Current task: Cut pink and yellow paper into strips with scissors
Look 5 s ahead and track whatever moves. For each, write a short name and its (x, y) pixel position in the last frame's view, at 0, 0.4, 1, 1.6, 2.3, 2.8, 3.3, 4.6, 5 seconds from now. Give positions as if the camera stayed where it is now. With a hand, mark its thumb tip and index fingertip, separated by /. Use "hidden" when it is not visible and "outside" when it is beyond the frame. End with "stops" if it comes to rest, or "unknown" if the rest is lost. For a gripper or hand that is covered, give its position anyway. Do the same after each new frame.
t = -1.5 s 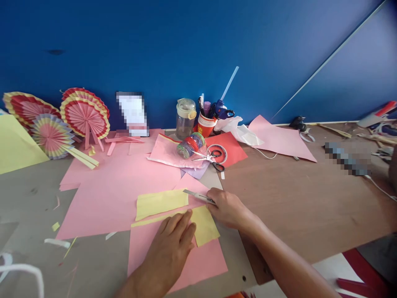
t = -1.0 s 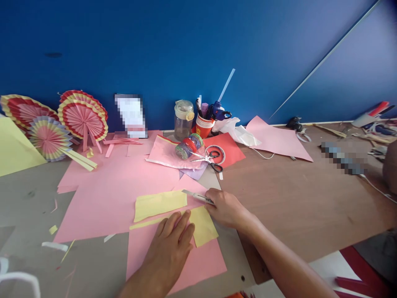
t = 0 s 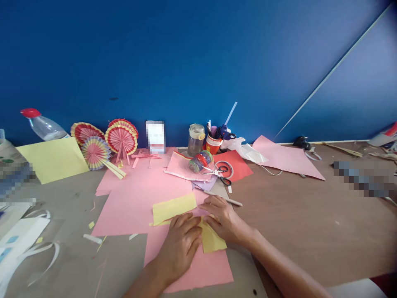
long yellow paper rectangle: (174, 208) (171, 209) (171, 194) (171, 146) (178, 147) stops
small yellow paper square: (213, 235) (213, 235) (213, 235) (213, 235) (213, 235) (213, 235) (205, 238) (209, 214) (211, 213)
left hand: (198, 236)/(204, 235) (196, 236)/(201, 234) (194, 237)/(202, 233) (197, 238)/(202, 233) (193, 227)/(200, 228) (173, 219)/(177, 215) (188, 289)/(189, 296) (172, 258)/(180, 237) (172, 258)/(181, 237)
right hand: (208, 215)/(199, 210) (188, 203)/(181, 196) (180, 183)/(181, 186) (176, 151)/(172, 146) (212, 228)/(205, 229) (213, 227)/(206, 227) (204, 234)/(201, 238) (213, 211)/(209, 217) (212, 207)/(210, 212)

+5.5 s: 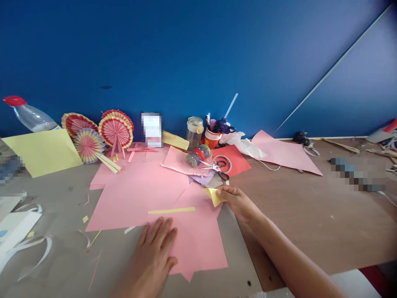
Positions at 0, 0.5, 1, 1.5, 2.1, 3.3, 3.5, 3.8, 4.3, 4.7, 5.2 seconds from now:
small yellow paper square: (216, 196) (217, 202) (203, 217) (210, 223) (208, 221) stops
left hand: (168, 250)/(177, 231) (179, 244)/(186, 228) (203, 211)/(200, 209) (199, 222)/(201, 211) (192, 224)/(199, 213) (192, 225)/(198, 211) (192, 225)/(198, 210) (192, 224)/(198, 210) (192, 224)/(199, 211) (193, 223)/(199, 211) (191, 227)/(199, 213)
right hand: (217, 191)/(213, 195) (222, 198)/(214, 195) (215, 214)/(208, 200) (215, 207)/(210, 200) (214, 206)/(209, 206) (212, 203)/(209, 205) (211, 202)/(209, 205) (211, 203)/(209, 204) (212, 203)/(208, 202) (212, 203)/(208, 200) (214, 202)/(208, 197)

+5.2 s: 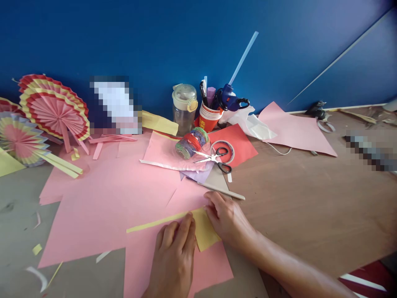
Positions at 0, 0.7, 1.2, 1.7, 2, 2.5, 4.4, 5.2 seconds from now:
small yellow paper square: (206, 228) (207, 229) (207, 228) (208, 229) (207, 228) (203, 220) (208, 218) (208, 223)
left hand: (186, 240)/(195, 221) (185, 239)/(194, 221) (185, 238)/(193, 220) (185, 237)/(195, 223) (186, 236)/(195, 223) (188, 237)/(198, 221) (196, 220)/(209, 218) (203, 237)/(208, 223)
right hand: (213, 206)/(205, 200) (219, 211)/(209, 216) (228, 211)/(215, 213) (217, 202)/(212, 205) (228, 219)/(212, 215) (217, 211)/(211, 216) (221, 215)/(208, 215) (215, 209)/(197, 207)

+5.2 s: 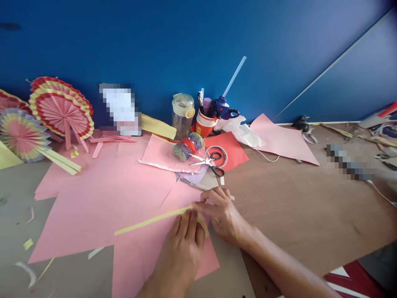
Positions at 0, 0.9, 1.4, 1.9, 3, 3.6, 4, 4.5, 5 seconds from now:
small yellow paper square: (200, 222) (193, 223) (182, 201) (187, 204) (194, 196) (195, 202) (195, 205) stops
pink sheet with yellow edge strip: (163, 254) (163, 254) (167, 254) (167, 268) (175, 260) (176, 265) (177, 270) (177, 278) (177, 274)
left hand: (195, 235)/(200, 222) (174, 231)/(185, 221) (170, 210)/(175, 206) (175, 206)/(172, 217) (185, 217)/(185, 213) (180, 217)/(181, 228) (178, 219)/(181, 224) (180, 224)/(177, 240) (186, 234)/(186, 225)
right hand: (208, 209)/(191, 206) (203, 210)/(193, 211) (209, 199)/(200, 188) (196, 215)/(190, 198) (196, 210)/(194, 192) (196, 216)/(193, 196) (197, 219)/(193, 195) (194, 223)/(190, 194) (195, 220)/(191, 192)

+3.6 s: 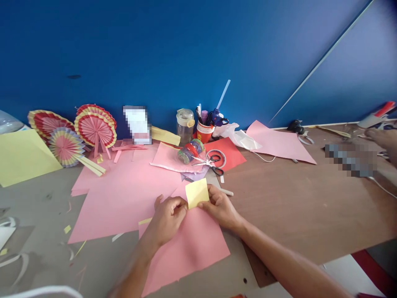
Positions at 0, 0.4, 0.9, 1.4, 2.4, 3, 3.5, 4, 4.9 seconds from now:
silver utility knife: (220, 190) (220, 190) (220, 190) (220, 190) (220, 190) (210, 187) (215, 186) (218, 198) (215, 198)
small yellow paper square: (197, 194) (197, 196) (195, 199) (195, 197) (191, 198) (185, 195) (188, 194) (188, 196) (188, 198)
pink sheet with yellow edge strip: (183, 245) (184, 248) (183, 255) (184, 251) (180, 252) (175, 250) (179, 254) stops
left hand: (186, 205)/(187, 216) (184, 206)/(187, 213) (186, 211)/(183, 224) (190, 217)/(191, 213) (185, 209)/(176, 219) (175, 204)/(175, 209) (189, 211)/(197, 203) (181, 201)/(178, 184) (178, 198)/(180, 193)
right hand: (198, 204)/(196, 190) (199, 206)/(196, 189) (197, 208)/(193, 188) (198, 206)/(194, 186) (198, 202)/(198, 186) (214, 189)/(209, 184) (221, 188)/(213, 187) (228, 194)/(229, 205) (223, 195)/(218, 201)

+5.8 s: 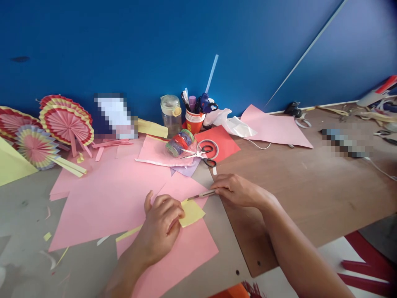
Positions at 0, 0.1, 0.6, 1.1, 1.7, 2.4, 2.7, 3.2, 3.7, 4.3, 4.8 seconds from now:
silver utility knife: (207, 193) (208, 193) (204, 195) (202, 196) (202, 196) (200, 197) (199, 198) (200, 201) (195, 203) (191, 206) (191, 207)
small yellow paper square: (191, 212) (191, 212) (181, 200) (180, 196) stops
left hand: (171, 219)/(181, 222) (171, 219)/(181, 222) (167, 210)/(174, 208) (173, 206)/(181, 190) (179, 207)/(181, 191) (190, 227)/(187, 195) (191, 227)/(187, 195) unknown
right hand: (217, 189)/(211, 195) (217, 188)/(211, 195) (213, 190)/(207, 195) (212, 191)/(203, 194) (214, 195)/(202, 193) (215, 194)/(202, 190) (216, 195)/(203, 191) (214, 199)/(202, 194) (211, 201)/(199, 195) (206, 206)/(194, 200) (207, 208)/(195, 202)

